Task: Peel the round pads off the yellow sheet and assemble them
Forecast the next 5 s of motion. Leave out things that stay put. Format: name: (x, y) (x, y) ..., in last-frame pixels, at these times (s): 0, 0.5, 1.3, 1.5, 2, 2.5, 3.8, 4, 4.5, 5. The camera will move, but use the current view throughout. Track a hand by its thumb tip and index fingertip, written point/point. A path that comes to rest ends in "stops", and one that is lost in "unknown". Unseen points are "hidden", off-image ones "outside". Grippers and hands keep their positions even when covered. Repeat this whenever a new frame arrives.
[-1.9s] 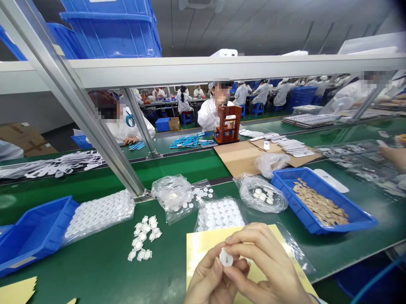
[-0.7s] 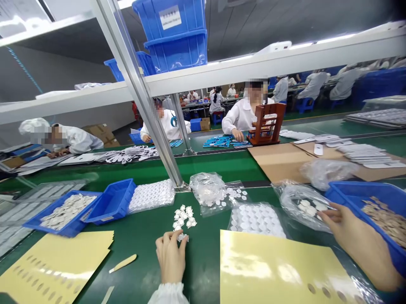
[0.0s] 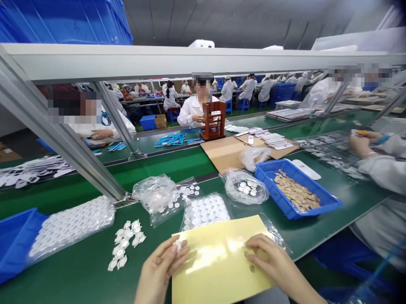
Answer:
yellow sheet with round pads: (223, 259) (215, 262) (185, 273) stops
white round plastic housing: (178, 247) (196, 250) (199, 252) (198, 251) (198, 252) (207, 265) (211, 276) (211, 278) (211, 280) (208, 287)
small round adhesive pad: hidden hidden (210, 262) (208, 262) (209, 256) (207, 265) (212, 276) (212, 277) (212, 281) (209, 287)
left hand: (180, 246)/(177, 237) (201, 248)/(198, 243) (199, 251)/(200, 245) (197, 250)/(198, 244) (196, 250)/(199, 246) (204, 257)/(214, 256) (212, 281)/(214, 264) (213, 282)/(214, 265) (210, 289)/(213, 271) (210, 298)/(207, 277)
right hand: (251, 251)/(249, 246) (223, 268)/(227, 232) (213, 263)/(210, 265) (213, 262)/(212, 267) (213, 257)/(213, 260) (213, 268)/(205, 251) (214, 271)/(217, 280) (214, 271)/(218, 280) (213, 281)/(211, 269) (212, 286)/(203, 269)

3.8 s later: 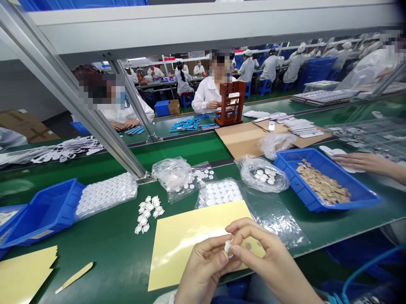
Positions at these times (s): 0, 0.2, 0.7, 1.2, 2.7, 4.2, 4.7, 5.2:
white round plastic housing: (228, 248) (229, 249) (229, 251) (227, 256) (230, 259) (232, 252) (222, 232) (227, 232)
small round adhesive pad: (230, 248) (230, 249) (230, 252) (228, 256) (231, 259) (233, 252) (222, 232) (214, 225)
left hand: (230, 252)/(231, 238) (232, 254)/(232, 239) (230, 259)/(231, 244) (230, 266)/(225, 249) (236, 274)/(231, 252) (235, 262)/(232, 246) (220, 232)/(222, 225) (226, 233)/(227, 226)
right hand: (231, 244)/(235, 252) (232, 245)/(236, 253) (230, 253)/(228, 242) (231, 256)/(223, 240) (239, 253)/(239, 263) (241, 249)/(242, 258) (325, 184)/(325, 187) (211, 202)/(212, 201)

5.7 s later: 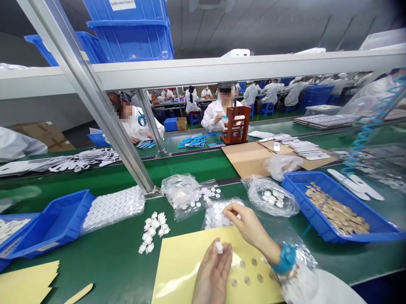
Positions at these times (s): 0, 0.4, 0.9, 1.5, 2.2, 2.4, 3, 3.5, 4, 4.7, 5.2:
yellow sheet with round pads: (214, 269) (214, 269) (214, 269) (214, 269) (214, 269) (214, 269) (215, 271) (225, 255) (211, 200) (210, 205) (209, 206)
white round plastic housing: (219, 247) (211, 233) (228, 262) (234, 270) (235, 266) (233, 262) (280, 203) hidden hidden hidden hidden
white slotted plastic cap: hidden (220, 269) (241, 273) (237, 273) (237, 267) (235, 263) (280, 203) hidden hidden hidden hidden
small round adhesive pad: (217, 240) (211, 233) (228, 262) hidden hidden hidden hidden hidden hidden hidden hidden
left hand: (218, 245)/(220, 240) (210, 235)/(210, 224) (225, 262)/(229, 249) (230, 274)/(238, 259) (236, 266)/(241, 255) (238, 264)/(240, 257) outside/(222, 262) (211, 276)/(227, 255) (214, 220)/(225, 208) (215, 221)/(218, 208) (214, 223)/(220, 211)
right hand: (223, 214)/(222, 221) (224, 274)/(219, 262) (243, 272)/(243, 269) (241, 270)/(239, 270) (244, 264)/(238, 261) (243, 265)/(234, 262) (271, 207)/(273, 202) (256, 219)/(257, 219) (244, 184)/(243, 181) (221, 208)/(222, 208) (221, 206)/(222, 206)

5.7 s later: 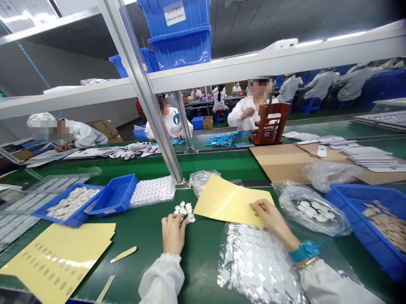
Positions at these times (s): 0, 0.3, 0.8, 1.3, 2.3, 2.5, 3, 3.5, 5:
white round plastic housing: (182, 220) (185, 220) (241, 254) (260, 273) (267, 275) (267, 276) (271, 281) (267, 275) (274, 284)
small round adhesive pad: hidden (263, 203) (262, 228) (260, 272) (267, 276) (267, 277) (268, 276) (268, 276) (276, 284)
left hand: (184, 219)/(185, 216) (188, 219)/(188, 220) (240, 251)/(236, 250) (260, 267)/(257, 267) (267, 271)/(267, 266) (267, 271)/(267, 267) (273, 283)/(270, 276) (266, 274)/(265, 264) (281, 289)/(273, 278)
right hand: (252, 203)/(251, 203) (265, 204)/(265, 203) (249, 260)/(243, 241) (260, 257)/(254, 241) (269, 269)/(273, 280) (269, 272)/(273, 280) (269, 280)/(262, 271) (265, 281)/(262, 258) (285, 286)/(286, 292)

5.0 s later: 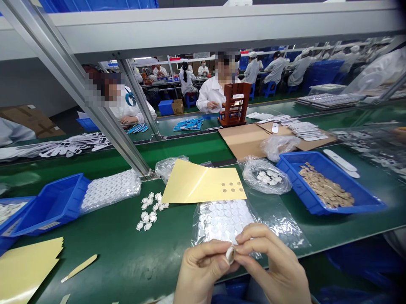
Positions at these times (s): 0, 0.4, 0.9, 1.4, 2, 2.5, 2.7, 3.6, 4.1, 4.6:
white round plastic housing: (230, 254) (233, 255) (216, 230) (227, 222) (229, 222) (218, 227) (217, 229) (232, 248) (232, 242) (229, 235)
white slotted plastic cap: hidden hidden hidden hidden (242, 251) (219, 260) (219, 264) (234, 251) (233, 244) (230, 236)
small round adhesive pad: (232, 254) (234, 255) (216, 230) (227, 222) (229, 222) (218, 227) (217, 229) hidden hidden hidden
left hand: (234, 258)/(229, 249) (235, 261)/(232, 251) (213, 229)/(212, 223) (223, 220)/(223, 217) (226, 221)/(226, 218) (210, 223)/(213, 218) (209, 227)/(214, 220) (227, 248)/(234, 237) (228, 238)/(234, 232) (235, 237)/(230, 229)
right hand: (239, 252)/(239, 258) (240, 251)/(241, 261) (274, 234)/(274, 237) (275, 223)/(275, 222) (245, 248)/(245, 255) (227, 259)/(223, 259) (228, 263)/(225, 266) (239, 247)/(238, 249) (238, 241)/(235, 239) (238, 237)/(232, 238)

